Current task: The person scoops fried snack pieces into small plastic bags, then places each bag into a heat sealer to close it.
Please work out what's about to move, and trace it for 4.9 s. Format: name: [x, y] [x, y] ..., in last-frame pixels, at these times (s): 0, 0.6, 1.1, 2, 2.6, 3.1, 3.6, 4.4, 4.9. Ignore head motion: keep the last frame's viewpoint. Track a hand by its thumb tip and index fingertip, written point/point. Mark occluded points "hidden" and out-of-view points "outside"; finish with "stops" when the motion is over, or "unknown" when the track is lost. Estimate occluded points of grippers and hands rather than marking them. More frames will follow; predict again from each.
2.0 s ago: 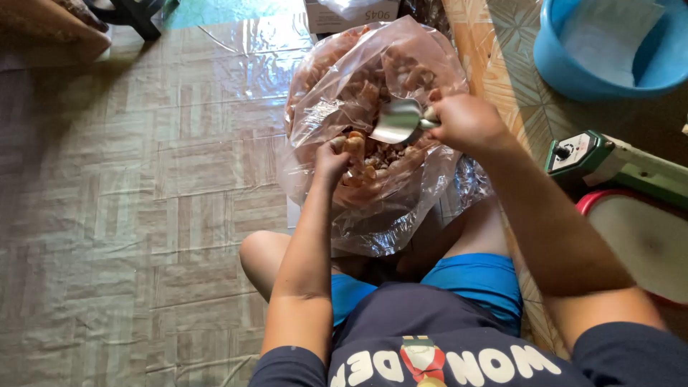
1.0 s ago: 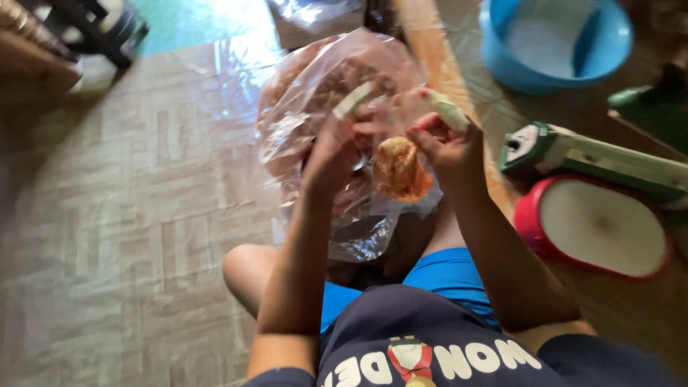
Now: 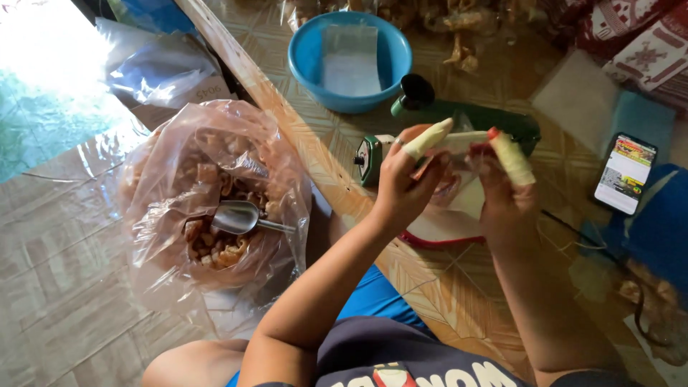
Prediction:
small clear plastic snack bag: [454, 172] [467, 170] [409, 158] [449, 197] [443, 194] [438, 198] [438, 198] [449, 214] hidden
green heat sealer: [457, 131] [457, 131] [457, 131] [445, 163] [437, 162] [446, 165] [431, 155] [454, 143] [346, 175]
left hand: [452, 157]/[443, 130] [466, 160]/[471, 120] [348, 150]/[333, 123] [406, 125]/[398, 135] [432, 128]/[404, 117] [441, 105]/[414, 122] [433, 89]/[416, 125] [454, 61]/[438, 74] [368, 120]/[364, 115]
right hand: [478, 163]/[489, 141] [486, 167]/[500, 123] [422, 112]/[417, 104] [453, 147]/[434, 147] [455, 136]/[443, 127] [507, 152]/[507, 140] [523, 167]/[521, 156] [475, 238]/[461, 192] [598, 58]/[588, 26]

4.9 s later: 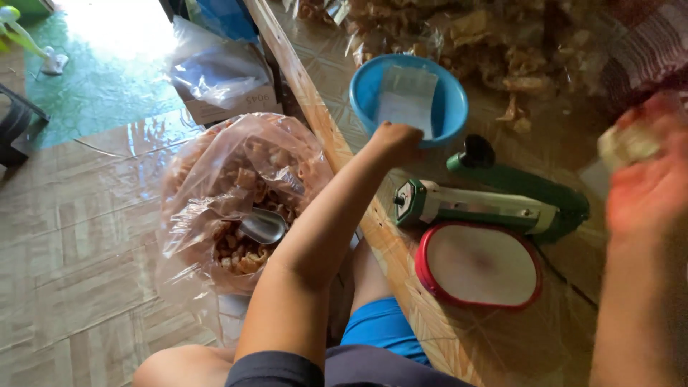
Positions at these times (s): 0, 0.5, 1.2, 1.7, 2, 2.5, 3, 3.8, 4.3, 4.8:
metal scoop: [264, 227] [264, 227] [266, 225] [249, 220] [263, 219] [247, 228] [246, 240] [225, 258] [214, 254] [250, 233]
small clear plastic snack bag: hidden [398, 101] [207, 222] [119, 318] [141, 313] [140, 313] [139, 309] [136, 316] [145, 306] [208, 254]
left hand: [415, 149]/[412, 143] [400, 116]/[402, 102] [173, 221]/[161, 206] [79, 334]/[90, 325] [104, 328]/[115, 312] [108, 334]/[118, 313] [110, 338]/[118, 311] [137, 321]/[130, 304] [150, 314]/[133, 296] [201, 255]/[197, 234]
right hand: [680, 139]/[673, 103] [561, 230]/[570, 193] [281, 240]/[277, 224] [276, 225]/[270, 212] [280, 214]/[279, 207] [272, 221]/[270, 217] [266, 227]/[267, 227] [258, 252]/[254, 247] [247, 262]/[244, 256] [286, 253]/[279, 241]

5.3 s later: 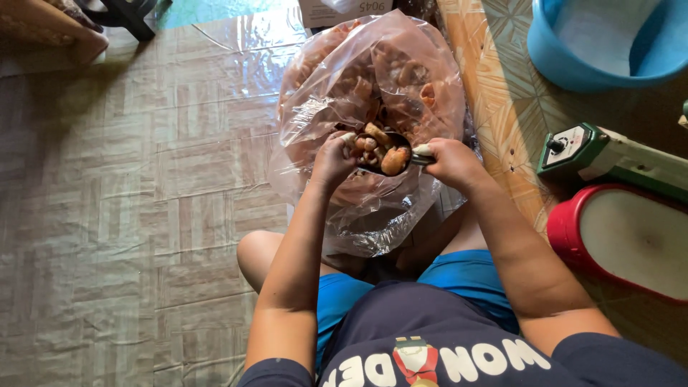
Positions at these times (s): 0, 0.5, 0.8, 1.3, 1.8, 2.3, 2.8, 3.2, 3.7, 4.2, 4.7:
metal scoop: [387, 153] [380, 151] [380, 146] [395, 137] [376, 121] [386, 117] stops
small clear plastic snack bag: [355, 156] [358, 153] [361, 152] [347, 142] [335, 152] [343, 151] [348, 146] [387, 130] [535, 160] [608, 185] [675, 142]
left hand: [357, 156]/[355, 143] [358, 162]/[355, 146] [365, 159]/[360, 135] [350, 155]/[341, 136] [336, 163]/[332, 149] [338, 163]/[331, 136] [347, 153]/[345, 124] [359, 101]/[366, 78] [587, 123]/[634, 32] [667, 161]/outside [637, 188]/[677, 89]
right hand: [427, 171]/[427, 163] [406, 160]/[406, 152] [408, 150]/[405, 145] [423, 153]/[430, 147] [381, 154]/[392, 135] [343, 136]/[357, 116] [339, 135]/[351, 125] [401, 124]/[400, 106] [604, 117]/[615, 82] outside outside

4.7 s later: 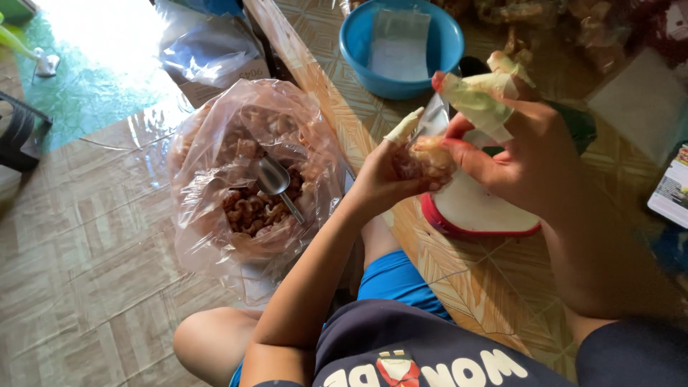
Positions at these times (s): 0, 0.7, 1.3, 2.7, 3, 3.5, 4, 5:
small clear plastic snack bag: [429, 151] [494, 140] [513, 157] [497, 159] [452, 142] [484, 177] [507, 190] [497, 190]
green heat sealer: [570, 127] [570, 127] [570, 127] [570, 127] [570, 127] [570, 127] [522, 140] [512, 142]
left hand: [433, 185]/[424, 113] [492, 180]/[462, 102] [514, 156]/[508, 114] [456, 123]/[441, 85] [389, 126]/[376, 104] [442, 127]/[443, 108] [471, 111]/[462, 121] [506, 102]/[472, 96]
right hand: [448, 156]/[446, 93] [521, 179]/[520, 147] [554, 170]/[542, 153] [552, 128]/[555, 110] [458, 80]/[420, 71] [512, 109]/[489, 108] [517, 135]/[499, 133] [503, 117]/[503, 119]

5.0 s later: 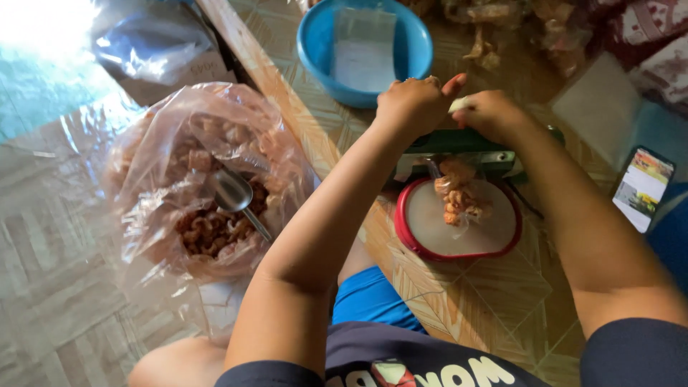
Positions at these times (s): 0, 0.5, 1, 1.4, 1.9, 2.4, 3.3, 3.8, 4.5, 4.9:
metal scoop: [233, 191] [233, 191] [233, 191] [233, 191] [233, 191] [233, 191] [233, 191] [213, 197] [223, 213] [216, 225]
small clear plastic snack bag: [458, 191] [469, 194] [471, 193] [465, 187] [452, 254] hidden hidden hidden hidden hidden
small clear plastic snack bag: hidden hidden hidden hidden hidden [366, 62] [181, 198] [164, 352] [178, 346] [168, 342]
green heat sealer: [468, 152] [471, 155] [475, 155] [476, 149] [354, 175] stops
left hand: [462, 105]/[429, 99] [472, 79]/[441, 99] [475, 76]/[440, 94] [485, 76]/[463, 65] [400, 70]/[391, 72] [370, 99]/[373, 100] [149, 193]/[134, 183] [150, 365]/[137, 358] [137, 353]/[144, 345] [152, 358]/[138, 335]
right hand: [460, 120]/[461, 121] [495, 209]/[485, 168] [491, 208]/[488, 174] [480, 210]/[481, 167] [492, 270]/[463, 238] [575, 155]/[599, 95] [272, 238]/[267, 224] [238, 231]/[240, 226] [245, 218]/[248, 215] [241, 234]/[245, 232]

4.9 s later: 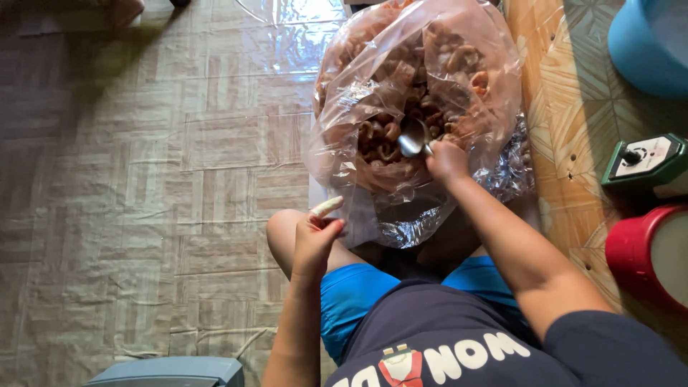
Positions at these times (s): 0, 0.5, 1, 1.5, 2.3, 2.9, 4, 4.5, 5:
metal scoop: [414, 137] [395, 148] [384, 150] [392, 147] [454, 147] [445, 147] [458, 145] [458, 150] [453, 147]
small clear plastic snack bag: [355, 218] [360, 216] [356, 213] [353, 189] [410, 146] [412, 147] [423, 145] [425, 151] [422, 150]
left hand: [342, 223]/[339, 198] [349, 223]/[345, 196] [347, 223]/[348, 189] [348, 195]/[348, 174] [407, 143]/[412, 121] [410, 149]/[410, 131] [428, 147]/[429, 123] [434, 152]/[433, 132] [426, 150]/[430, 126]
right hand: [432, 157]/[434, 157] [412, 170]/[414, 170] [398, 177]/[401, 168] [407, 175]/[413, 163] [476, 180]/[481, 165] [470, 165]/[480, 159] [486, 161]/[493, 152] stops

